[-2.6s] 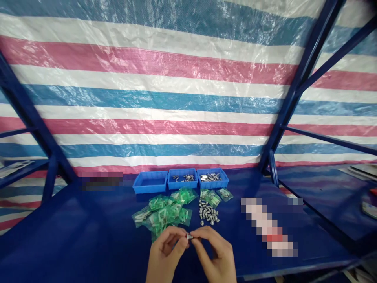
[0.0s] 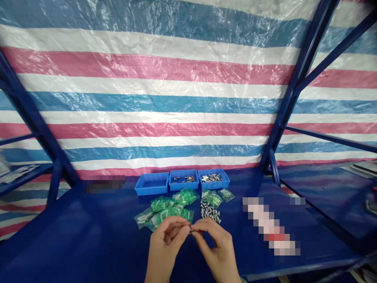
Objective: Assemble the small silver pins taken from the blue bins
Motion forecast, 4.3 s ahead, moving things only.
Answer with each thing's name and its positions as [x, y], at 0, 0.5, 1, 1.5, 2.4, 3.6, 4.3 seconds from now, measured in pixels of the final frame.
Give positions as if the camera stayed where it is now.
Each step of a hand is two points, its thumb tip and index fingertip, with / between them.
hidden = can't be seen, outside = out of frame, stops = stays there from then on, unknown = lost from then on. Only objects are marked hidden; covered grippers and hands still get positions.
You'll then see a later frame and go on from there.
small silver pin: [191, 228] [190, 231] [183, 178] hidden hidden hidden hidden
left hand: [189, 226]/[185, 223] [191, 234]/[188, 231] [181, 180]/[184, 179] [202, 220]/[207, 220] [190, 233]/[190, 227] [185, 182]/[186, 174] [193, 243]/[196, 233]
right hand: [195, 230]/[190, 233] [193, 229]/[190, 238] [194, 238]/[186, 239] [212, 232]/[204, 235] [197, 231]/[192, 232] [199, 236]/[193, 237] [211, 224]/[207, 226]

